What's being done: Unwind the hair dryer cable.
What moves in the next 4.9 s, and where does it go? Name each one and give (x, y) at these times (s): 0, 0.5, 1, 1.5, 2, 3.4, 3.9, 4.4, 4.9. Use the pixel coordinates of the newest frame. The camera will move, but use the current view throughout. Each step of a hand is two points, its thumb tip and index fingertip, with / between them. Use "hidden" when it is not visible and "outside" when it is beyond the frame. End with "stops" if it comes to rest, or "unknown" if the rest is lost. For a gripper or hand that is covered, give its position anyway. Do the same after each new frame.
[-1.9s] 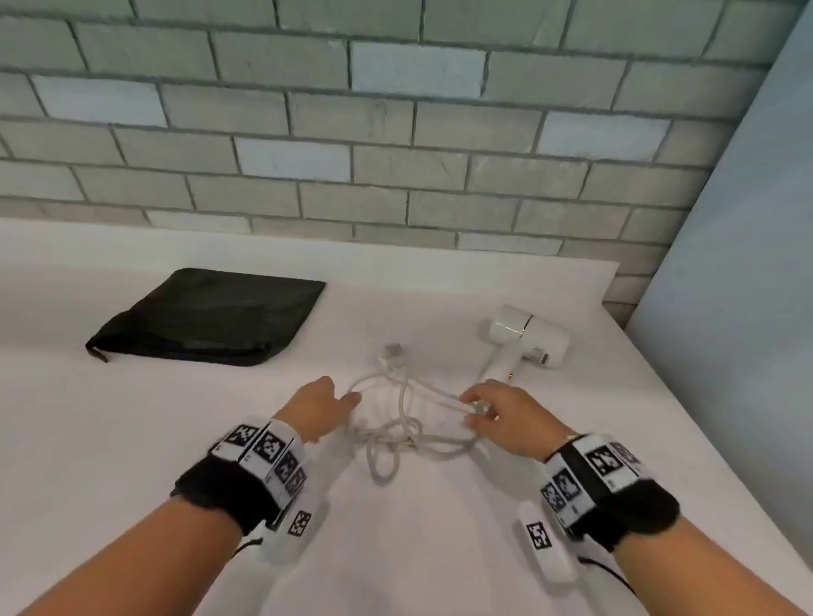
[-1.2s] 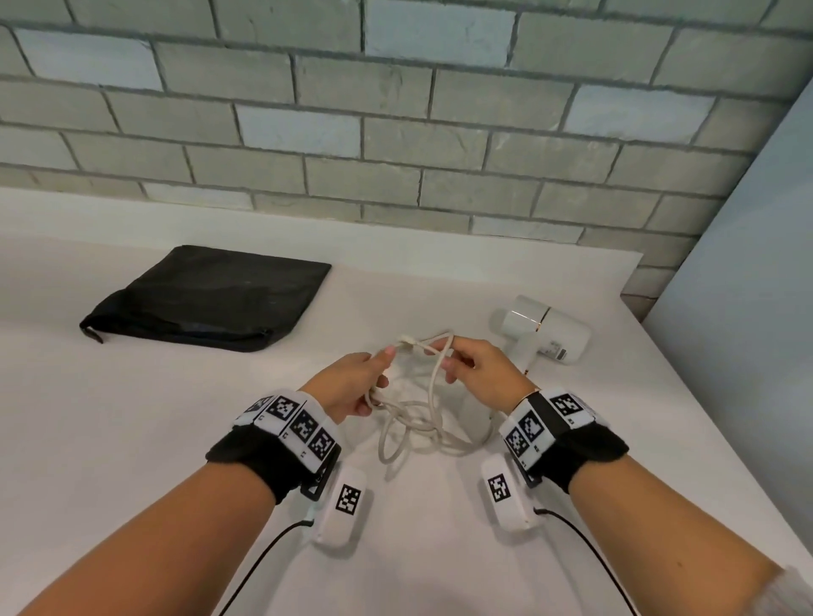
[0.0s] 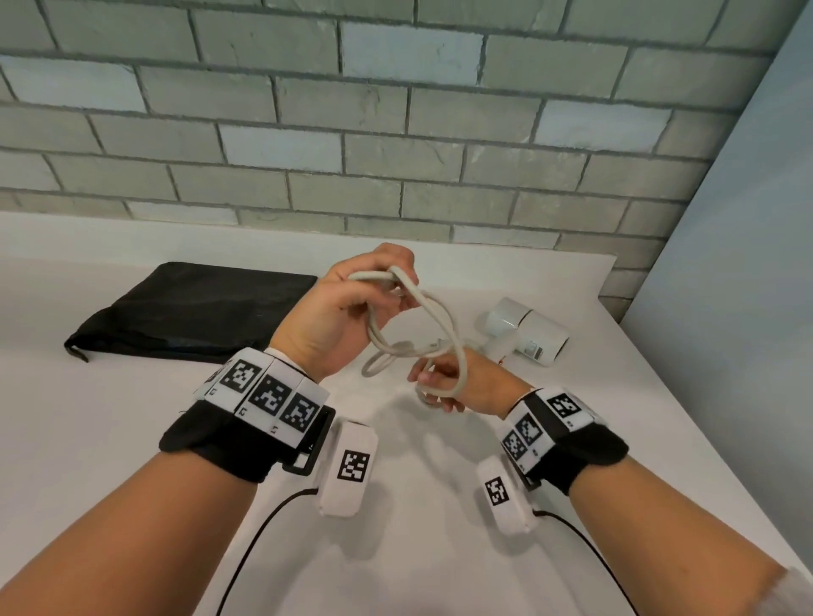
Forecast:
white hair dryer power cord: (413, 333) (409, 299) (387, 260) (391, 264) (401, 303) (413, 298) (436, 325) (397, 316) (417, 351)
left hand: (398, 312)/(413, 289) (371, 331)/(375, 324) (352, 293)/(355, 264) (351, 276)/(344, 217) (377, 285)/(387, 248) (296, 233)/(309, 245) (406, 249)/(421, 234) (280, 201)/(291, 215) (386, 266)/(420, 261)
right hand: (416, 376)/(407, 376) (442, 264)/(440, 258) (480, 229)/(481, 237) (473, 234)/(479, 242) (425, 289)/(413, 291) (488, 267)/(488, 287) (450, 301)/(460, 298) (480, 289)/(475, 308) (495, 245)/(477, 261)

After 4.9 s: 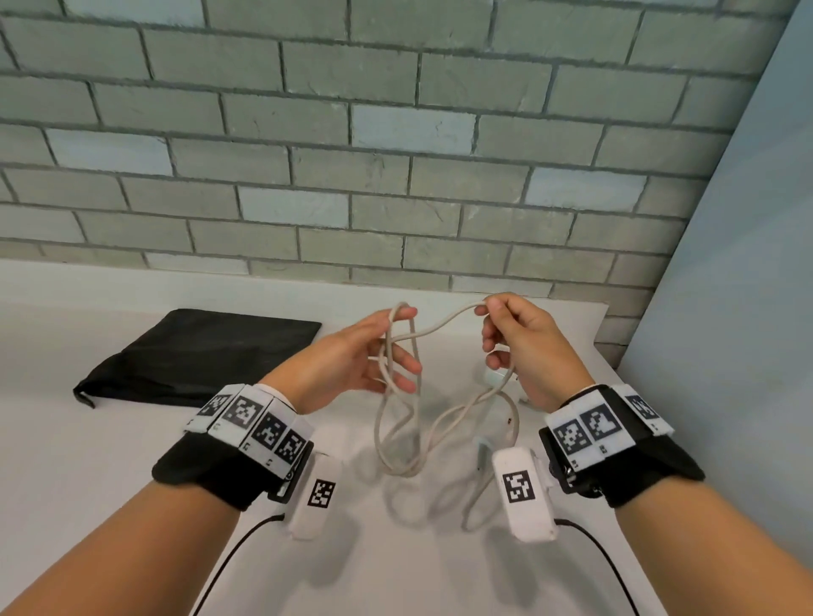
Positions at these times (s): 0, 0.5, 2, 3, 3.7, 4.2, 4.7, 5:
white hair dryer power cord: (419, 400) (413, 406) (400, 408) (393, 411) (394, 420) (419, 387) (469, 367) (454, 402)
left hand: (391, 320)/(422, 315) (404, 338)/(414, 337) (331, 290)/(345, 300) (327, 280)/(348, 288) (418, 338)/(407, 349) (401, 303)/(398, 330) (416, 320)/(416, 353) (418, 311)/(415, 342)
right hand: (490, 300)/(475, 316) (409, 354)/(431, 376) (433, 356)/(411, 369) (416, 369)/(396, 361) (414, 331)/(396, 313) (425, 331)/(417, 311) (546, 286)/(532, 291) (493, 346)/(503, 314)

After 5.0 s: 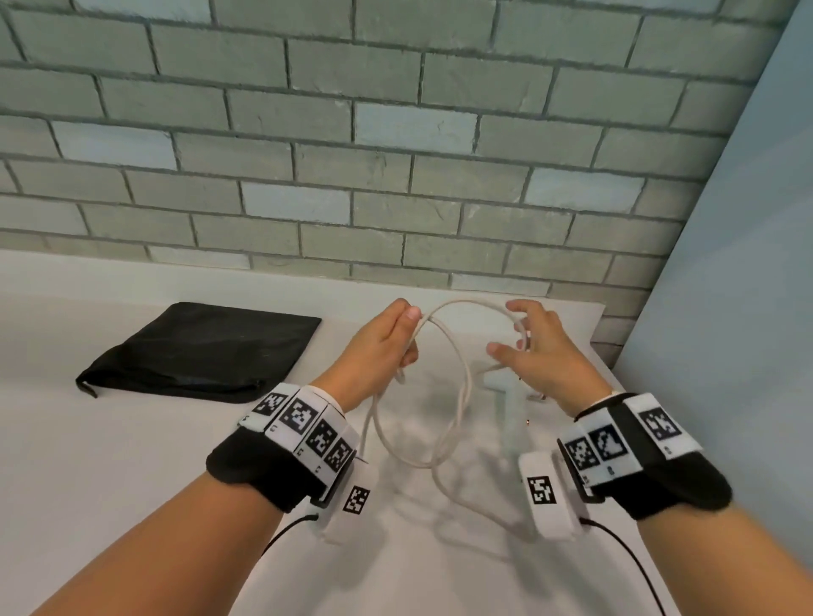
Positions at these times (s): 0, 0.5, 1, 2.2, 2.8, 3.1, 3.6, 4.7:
white hair dryer power cord: (451, 394) (422, 413) (419, 406) (395, 474) (441, 416) (446, 401) (437, 386) (423, 381)
left hand: (417, 304)/(414, 335) (401, 290)/(401, 325) (385, 300)/(377, 330) (324, 399)/(329, 399) (437, 408)/(417, 414) (457, 386)/(448, 396) (428, 317)/(422, 344) (371, 289)/(372, 318)
right hand: (491, 341)/(500, 309) (456, 271)/(458, 277) (541, 248)/(532, 252) (395, 397)/(418, 430) (435, 360)/(470, 401) (442, 378)/(487, 418) (441, 315)/(444, 312) (533, 319)/(555, 260)

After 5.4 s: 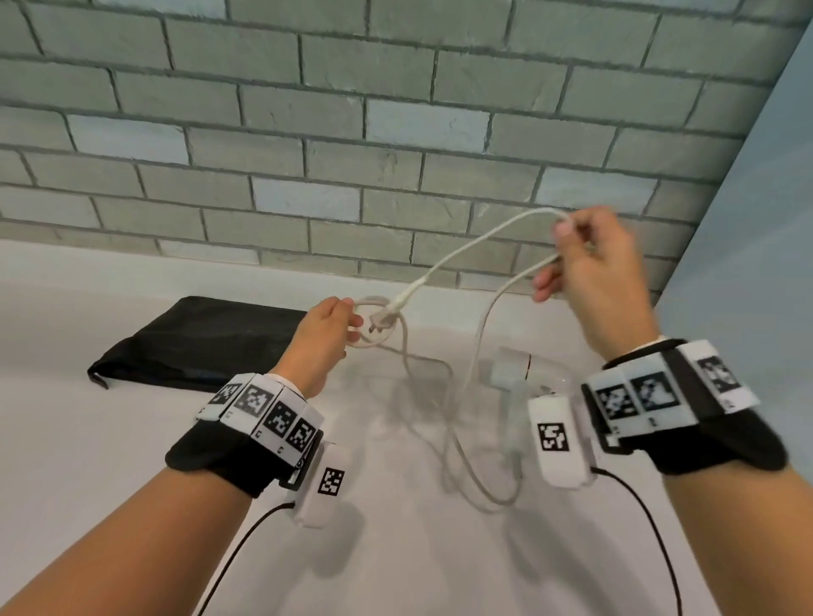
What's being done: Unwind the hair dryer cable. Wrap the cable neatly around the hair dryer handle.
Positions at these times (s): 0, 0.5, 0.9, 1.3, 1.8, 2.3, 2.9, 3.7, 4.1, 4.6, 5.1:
white hair dryer: (523, 381) (523, 381) (523, 381) (509, 399) (504, 414) (432, 497) (400, 486) (376, 445) (374, 419) (396, 439) (377, 513)
white hair dryer power cord: (451, 368) (433, 362) (439, 329) (459, 282) (488, 255) (464, 287) (404, 302) (455, 353) (452, 390) (497, 268) (459, 306)
left hand: (348, 295)/(363, 311) (344, 270)/(358, 290) (372, 213)/(384, 235) (393, 196)/(413, 204) (483, 287)/(493, 284) (455, 270)/(464, 294) (419, 285)/(443, 242) (341, 241)/(378, 257) (360, 244)/(396, 228) (440, 277)/(481, 319) (395, 268)/(434, 284)
right hand: (558, 220)/(551, 233) (594, 256)/(587, 256) (486, 353)/(509, 312) (456, 344)/(455, 372) (506, 184)/(498, 205) (499, 246)/(521, 222) (422, 287)/(414, 304) (480, 392)/(467, 370) (465, 411)/(452, 404) (499, 215)/(504, 233) (467, 325)/(461, 335)

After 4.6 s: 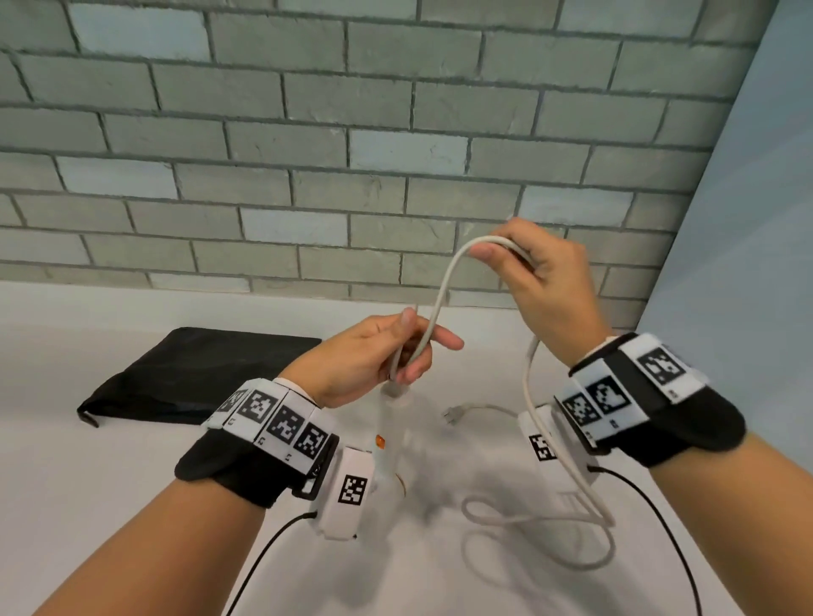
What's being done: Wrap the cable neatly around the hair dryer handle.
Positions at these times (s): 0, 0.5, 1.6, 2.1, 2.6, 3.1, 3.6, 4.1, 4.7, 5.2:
white hair dryer: (385, 467) (371, 542) (345, 484) (376, 473) (372, 460) (356, 489) (374, 483) (388, 479) (370, 484) (385, 488)
white hair dryer power cord: (476, 292) (444, 329) (414, 316) (425, 333) (372, 350) (350, 311) (415, 306) (383, 346) (362, 310) (419, 365)
left hand: (421, 304)/(464, 342) (378, 296)/(416, 309) (404, 290)/(415, 255) (443, 341)/(474, 364) (380, 291)/(403, 274) (387, 293)/(373, 235) (435, 318)/(455, 352) (406, 306)/(411, 351) (396, 298)/(403, 324) (415, 302)/(411, 362)
right hand: (474, 241)/(481, 257) (454, 346)/(448, 356) (466, 301)/(452, 304) (446, 261)/(448, 272) (389, 427)/(381, 384) (441, 405)/(424, 401) (468, 230)/(460, 256) (397, 361)/(389, 366) (424, 381)/(408, 373) (432, 323)/(421, 342)

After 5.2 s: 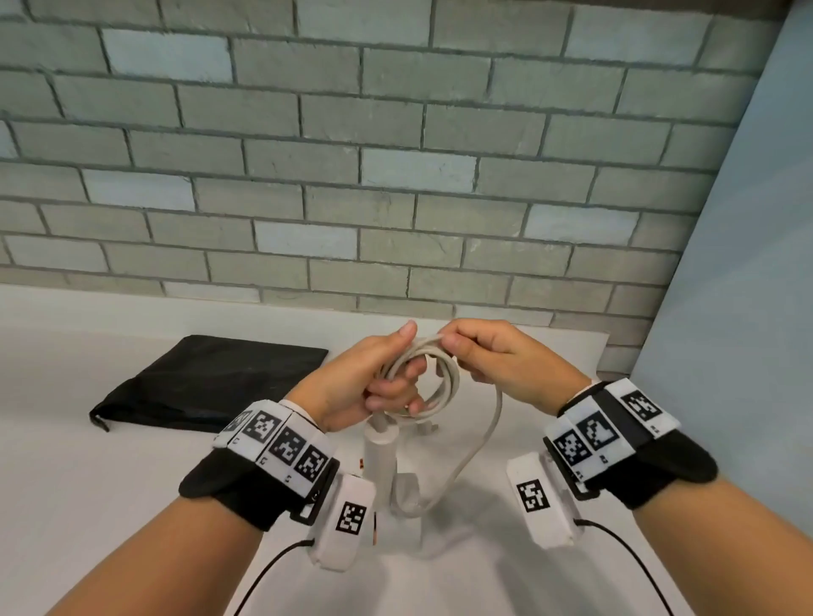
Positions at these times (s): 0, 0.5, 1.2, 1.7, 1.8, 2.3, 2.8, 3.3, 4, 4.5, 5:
white hair dryer: (389, 500) (392, 506) (389, 500) (386, 504) (385, 504) (378, 497) (371, 482) (386, 489) (391, 486) (401, 482) (406, 477)
white hair dryer power cord: (426, 378) (433, 371) (422, 350) (410, 341) (409, 337) (406, 335) (398, 331) (403, 344) (407, 341) (414, 340) (415, 342)
left hand: (423, 317)/(418, 376) (424, 332)/(427, 358) (416, 322)/(425, 331) (403, 318)/(403, 332) (400, 315)/(402, 328) (385, 309)/(385, 328) (376, 302)/(379, 317) (384, 313)/(391, 332) (386, 313)/(395, 326) (396, 312)/(400, 327) (396, 308)/(394, 321)
right hand: (439, 338)/(428, 356) (444, 335)/(433, 323) (416, 352)/(404, 331) (464, 346)/(457, 354) (471, 339)/(465, 337) (515, 341)/(515, 343) (542, 348)/(542, 357) (456, 344)/(446, 342) (420, 343)/(414, 336) (410, 344)/(409, 324) (432, 363)/(437, 366)

